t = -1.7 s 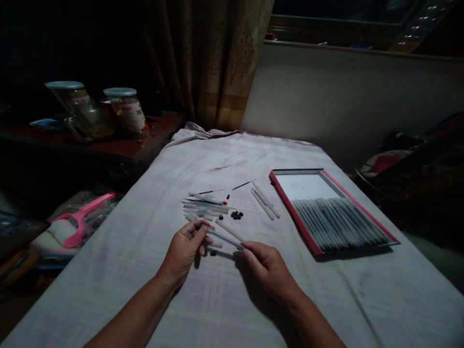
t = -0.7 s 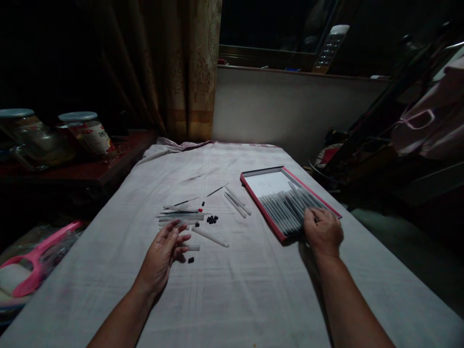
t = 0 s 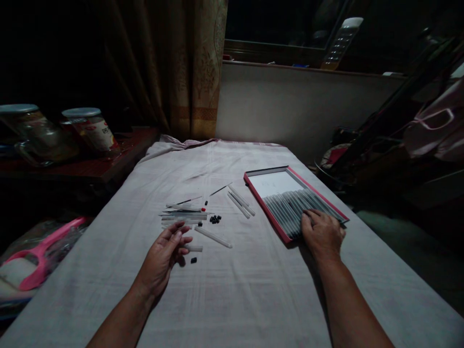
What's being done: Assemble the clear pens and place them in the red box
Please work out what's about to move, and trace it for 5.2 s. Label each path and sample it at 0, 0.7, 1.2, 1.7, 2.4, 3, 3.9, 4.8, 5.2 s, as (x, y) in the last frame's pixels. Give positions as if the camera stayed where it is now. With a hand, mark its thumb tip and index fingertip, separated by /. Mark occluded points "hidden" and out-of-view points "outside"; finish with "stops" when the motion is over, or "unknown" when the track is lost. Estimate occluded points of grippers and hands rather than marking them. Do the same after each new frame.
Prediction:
clear pen barrel: (239, 205) (226, 216) (186, 232) (171, 223) (182, 228) (181, 229) (177, 228) (191, 234) (190, 235)
thin black ink refill: hidden hidden (233, 199) (233, 202) (218, 221) (218, 222) hidden hidden hidden
small black end plug: (194, 260) (194, 260) (194, 260) (194, 260) (194, 260) (194, 260) (194, 260) (212, 235) (211, 235)
left hand: (185, 232)/(183, 224) (161, 223)/(170, 232) (185, 239)/(188, 234) (172, 230)/(175, 223) (178, 234)/(185, 225) (177, 235)/(184, 225) (175, 233)/(180, 225) (186, 242)/(196, 231) (187, 243)/(196, 232)
right hand: (307, 215)/(305, 212) (242, 217)/(242, 218) (235, 208)/(233, 209) (246, 209)/(247, 211) (234, 217)/(235, 218) (234, 217)/(235, 218) (208, 247)/(199, 235) (214, 239)/(211, 237) (215, 238)/(210, 237)

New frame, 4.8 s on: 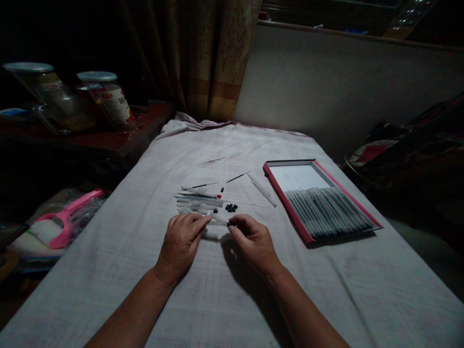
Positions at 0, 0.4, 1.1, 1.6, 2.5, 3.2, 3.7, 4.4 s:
clear pen barrel: (207, 220) (207, 221) (208, 225) (207, 225) (208, 225) (208, 226) (209, 229) (227, 212)
left hand: (201, 227)/(213, 217) (202, 228)/(213, 218) (204, 229)/(215, 220) (205, 230)/(214, 221) (204, 230)/(214, 220) (205, 231)/(215, 222) (208, 232)/(218, 224) (184, 212)/(188, 207)
right hand: (231, 228)/(228, 226) (232, 227)/(227, 226) (232, 226)/(228, 235) (231, 229)/(227, 226) (232, 231)/(228, 225) (233, 231)/(228, 231) (233, 229)/(229, 236) (247, 221)/(242, 220)

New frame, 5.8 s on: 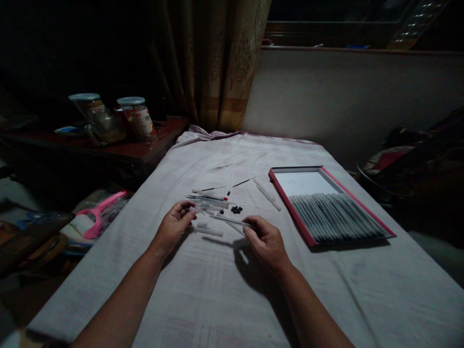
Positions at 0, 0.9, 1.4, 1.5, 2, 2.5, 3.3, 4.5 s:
clear pen barrel: (229, 220) (225, 222) (223, 228) (223, 229) (225, 233) (224, 232) (359, 206) hidden
clear pen cap: (195, 210) (203, 216) (210, 227) (211, 228) (212, 232) (214, 231) (346, 194) hidden
left hand: (198, 210)/(194, 206) (208, 218)/(205, 215) (213, 230)/(216, 227) (213, 231)/(217, 228) (215, 235)/(219, 232) (217, 237)/(219, 233) (220, 230)/(218, 225) (187, 204)/(188, 205)
right hand: (245, 228)/(242, 226) (243, 229)/(237, 227) (239, 232)/(234, 233) (240, 233)/(233, 234) (240, 234)/(234, 237) (239, 235)/(233, 240) (372, 216)/(369, 215) (241, 231)/(244, 230)

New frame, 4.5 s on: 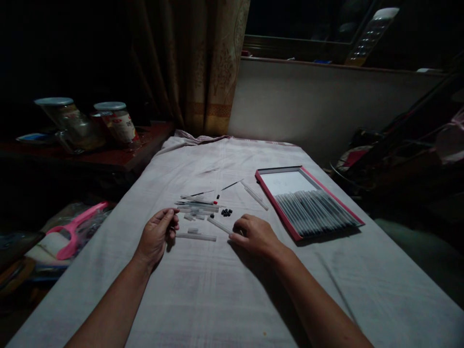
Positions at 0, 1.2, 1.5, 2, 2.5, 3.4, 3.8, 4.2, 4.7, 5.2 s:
clear pen barrel: (223, 227) (182, 216) (181, 218) (184, 222) (189, 224) (185, 225) (191, 226) (204, 231) stops
thin black ink refill: (232, 185) (229, 186) (226, 180) (226, 206) (222, 209) hidden hidden hidden hidden hidden
small black end plug: (212, 216) (212, 216) (212, 216) (212, 216) (212, 215) (213, 214) (217, 216) (223, 229) (220, 231) (221, 232)
left hand: (177, 211)/(177, 212) (186, 213)/(187, 213) (189, 216)/(190, 212) (190, 221)/(194, 216) (194, 225)/(200, 219) (190, 223)/(194, 217) (196, 227)/(201, 221) (207, 236)/(212, 230) stops
right hand: (233, 233)/(235, 232) (233, 186)/(230, 184) (227, 183)/(225, 182) (222, 208)/(220, 207) (219, 208)/(212, 214) (212, 217)/(213, 214) (219, 221)/(213, 216) (224, 230)/(223, 227) (224, 234)/(218, 233) (225, 236)/(220, 232)

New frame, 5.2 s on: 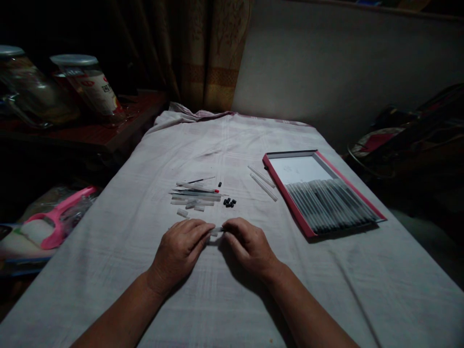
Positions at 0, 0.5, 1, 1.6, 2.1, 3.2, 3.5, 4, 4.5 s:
clear pen barrel: (203, 230) (202, 231) (202, 231) (202, 232) (202, 233) (216, 217) (214, 217) (215, 220) (217, 228)
clear pen cap: (183, 213) (183, 213) (183, 213) (183, 213) (183, 213) (181, 212) (185, 215) (188, 218) (201, 227)
left hand: (208, 236)/(214, 228) (210, 237)/(215, 229) (210, 237)/(215, 229) (210, 237)/(215, 229) (211, 238)/(215, 231) (180, 213)/(182, 209) (182, 217)/(185, 212) (187, 221)/(190, 215) (200, 231)/(205, 227)
right hand: (228, 233)/(222, 228) (227, 233)/(224, 235) (228, 234)/(223, 232) (228, 233)/(224, 235) (227, 232)/(226, 239) (238, 222)/(235, 223) (239, 223)/(234, 223) (240, 224)/(235, 223) (233, 233)/(226, 235)

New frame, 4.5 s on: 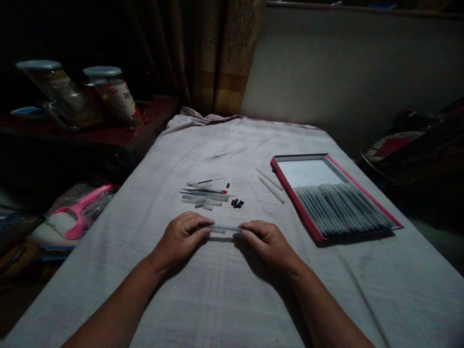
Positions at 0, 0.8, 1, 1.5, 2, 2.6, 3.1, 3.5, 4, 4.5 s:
clear pen barrel: (225, 227) (275, 198) (346, 193) (363, 203) hidden hidden hidden hidden hidden hidden
clear pen barrel: (271, 189) (271, 189) (271, 189) (271, 189) (270, 187) (245, 192) (191, 210) stops
thin black ink refill: hidden hidden hidden hidden hidden (211, 191) (211, 191) (211, 192) (214, 193) (247, 205)
clear pen cap: (210, 225) (259, 186) (334, 177) hidden hidden hidden hidden hidden hidden hidden
left hand: (209, 229)/(214, 225) (204, 219)/(207, 205) (200, 215)/(203, 206) (197, 212)/(200, 206) (189, 207)/(192, 203) (198, 213)/(201, 206) (195, 214)/(197, 208) (192, 210)/(197, 203) stops
right hand: (241, 232)/(233, 234) (286, 207)/(278, 203) (352, 203)/(347, 201) (362, 211)/(363, 208) (283, 198)/(276, 193) (260, 203)/(254, 196) (239, 194)/(235, 193) (234, 194)/(234, 195) (245, 198)/(242, 199) (267, 199)/(266, 199)

